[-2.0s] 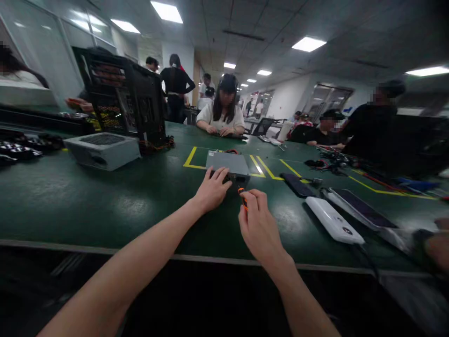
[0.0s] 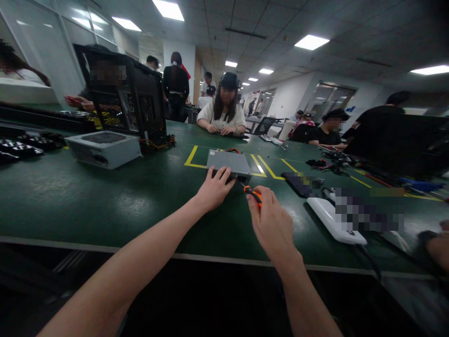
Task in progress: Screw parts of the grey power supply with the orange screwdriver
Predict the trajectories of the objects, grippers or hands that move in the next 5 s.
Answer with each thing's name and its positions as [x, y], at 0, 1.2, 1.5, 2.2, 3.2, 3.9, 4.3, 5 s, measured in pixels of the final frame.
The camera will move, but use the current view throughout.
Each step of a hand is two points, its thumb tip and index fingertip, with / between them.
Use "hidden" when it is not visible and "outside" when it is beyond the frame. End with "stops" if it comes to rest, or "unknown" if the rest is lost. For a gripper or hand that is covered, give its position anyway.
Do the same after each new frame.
left hand: [227, 187]/[236, 179] [226, 187]/[235, 181] [228, 185]/[234, 180] [234, 182]/[234, 178] [231, 178]/[231, 170] stops

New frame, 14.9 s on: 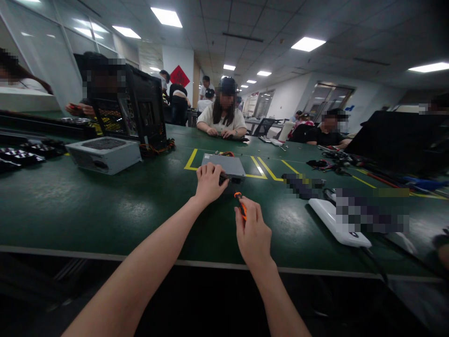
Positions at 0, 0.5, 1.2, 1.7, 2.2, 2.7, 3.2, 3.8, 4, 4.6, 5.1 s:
orange and black screwdriver: [240, 200] [239, 202] [268, 204] [268, 205] [265, 205] [281, 227] [273, 228] [261, 228] [261, 222] [257, 205] [257, 205]
left hand: [227, 180]/[222, 173] [227, 180]/[222, 173] [226, 185]/[225, 186] [225, 195]/[223, 197] [229, 194]/[228, 195] [238, 192]/[237, 189] [238, 192]/[236, 190] [236, 190]/[240, 182] [236, 189]/[240, 184] [230, 195]/[234, 193] [232, 196]/[236, 194]
right hand: [239, 211]/[240, 200] [238, 212]/[238, 201] [271, 215]/[282, 209] [271, 215]/[283, 210] [269, 214]/[281, 210] [285, 239]/[307, 237] [275, 243]/[295, 240] [261, 249]/[268, 235] [259, 243]/[265, 228] [258, 218]/[256, 206] [257, 218]/[255, 205]

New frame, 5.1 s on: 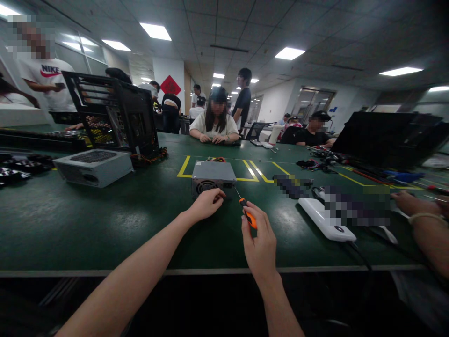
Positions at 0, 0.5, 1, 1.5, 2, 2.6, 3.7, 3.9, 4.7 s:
left hand: [223, 201]/[228, 198] [223, 201]/[228, 198] [234, 197]/[238, 190] [233, 197]/[236, 189] [233, 197]/[237, 189] [234, 197]/[237, 189] [228, 192]/[234, 189] [224, 188]/[232, 184] [213, 185]/[219, 179]
right hand: [246, 220]/[243, 208] [247, 221]/[243, 209] [246, 220]/[243, 210] [247, 220]/[244, 210] [247, 220]/[244, 210] [248, 220]/[244, 210] [242, 214]/[243, 204] [239, 214]/[240, 203] [245, 211]/[246, 202]

